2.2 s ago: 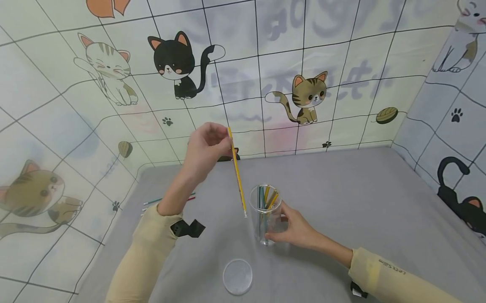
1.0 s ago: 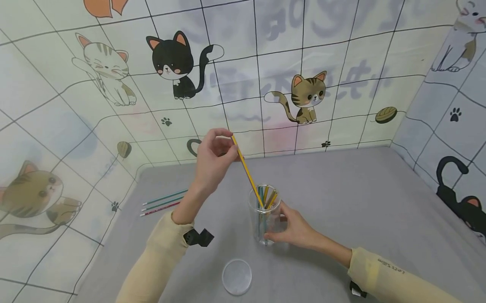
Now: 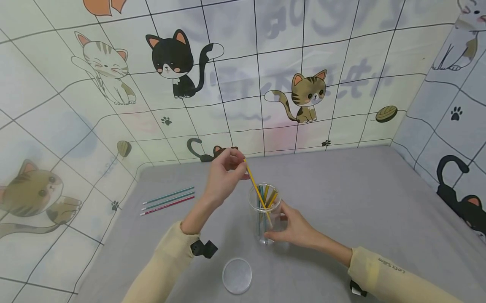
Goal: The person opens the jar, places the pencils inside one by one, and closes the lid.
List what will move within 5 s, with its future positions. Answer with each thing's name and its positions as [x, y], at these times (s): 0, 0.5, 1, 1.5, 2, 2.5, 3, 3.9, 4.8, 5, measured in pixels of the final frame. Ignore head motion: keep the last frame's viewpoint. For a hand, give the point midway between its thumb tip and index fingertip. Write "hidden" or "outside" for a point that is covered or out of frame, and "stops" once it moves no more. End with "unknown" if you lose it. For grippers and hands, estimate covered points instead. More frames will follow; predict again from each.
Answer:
yellow pencil: [258, 193] [259, 215] stops
left hand: [248, 162] [239, 161] [219, 173] [208, 180] [202, 185] [193, 187] [190, 189] [184, 192] [183, 195] [183, 196]

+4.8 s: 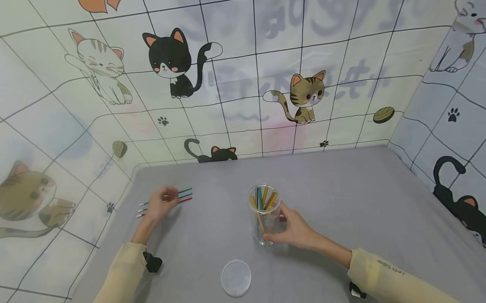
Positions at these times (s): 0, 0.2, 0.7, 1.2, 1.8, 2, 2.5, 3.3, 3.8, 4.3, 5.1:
red pencil: [165, 207] [165, 207] [165, 207] [165, 208] [164, 209] [165, 209] [162, 211] [168, 214] [175, 212] [185, 209] [200, 204]
left hand: [180, 197] [181, 197] [181, 199] [185, 201] [184, 202] [184, 203] [183, 201] [185, 196] [189, 192] [198, 190] [211, 185]

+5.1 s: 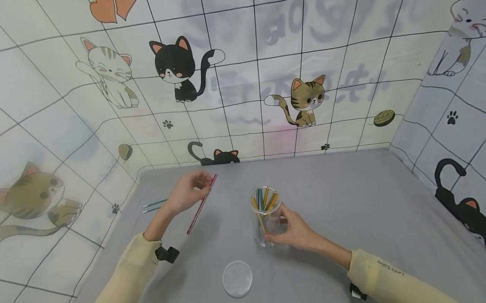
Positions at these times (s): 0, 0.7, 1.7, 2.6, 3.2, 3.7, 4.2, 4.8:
red pencil: [202, 205] [211, 192] [233, 165] [254, 185] [260, 215] stops
left hand: [214, 186] [218, 170] [228, 140] [246, 160] [237, 162] [214, 176] [209, 183] [201, 184]

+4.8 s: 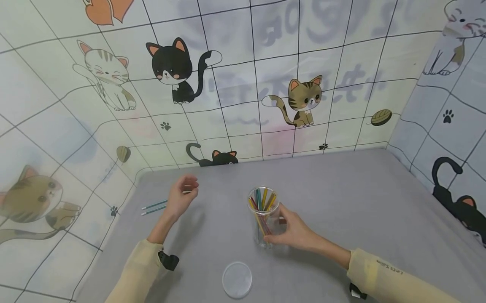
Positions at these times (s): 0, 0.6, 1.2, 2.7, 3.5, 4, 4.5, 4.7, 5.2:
teal pencil: [167, 206] [167, 206] [167, 206] [168, 205] [169, 206] [179, 203] [188, 201] [191, 200] [200, 199]
left hand: [200, 185] [193, 187] [188, 189] [188, 197] [188, 193] [193, 185] [199, 181] [202, 180] [207, 174]

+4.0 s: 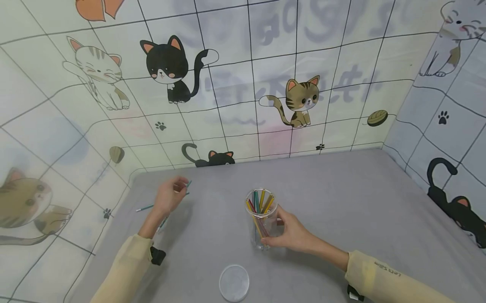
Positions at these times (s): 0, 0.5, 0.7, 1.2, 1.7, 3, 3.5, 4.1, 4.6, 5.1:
teal pencil: [175, 205] [184, 203] [188, 202] [196, 201] [203, 197] [228, 168] [240, 170] [252, 188] [253, 200] [259, 211]
left hand: [189, 186] [195, 183] [199, 181] [203, 176] [207, 168] [220, 137] [230, 140] [242, 166] [242, 178] [217, 175]

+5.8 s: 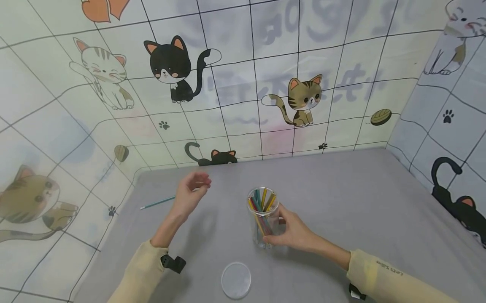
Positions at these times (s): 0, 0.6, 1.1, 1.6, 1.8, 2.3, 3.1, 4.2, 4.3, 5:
left hand: [210, 182] [202, 187] [197, 189] [193, 189] [191, 188] [186, 188] [184, 188] [186, 191] [185, 190] [192, 187]

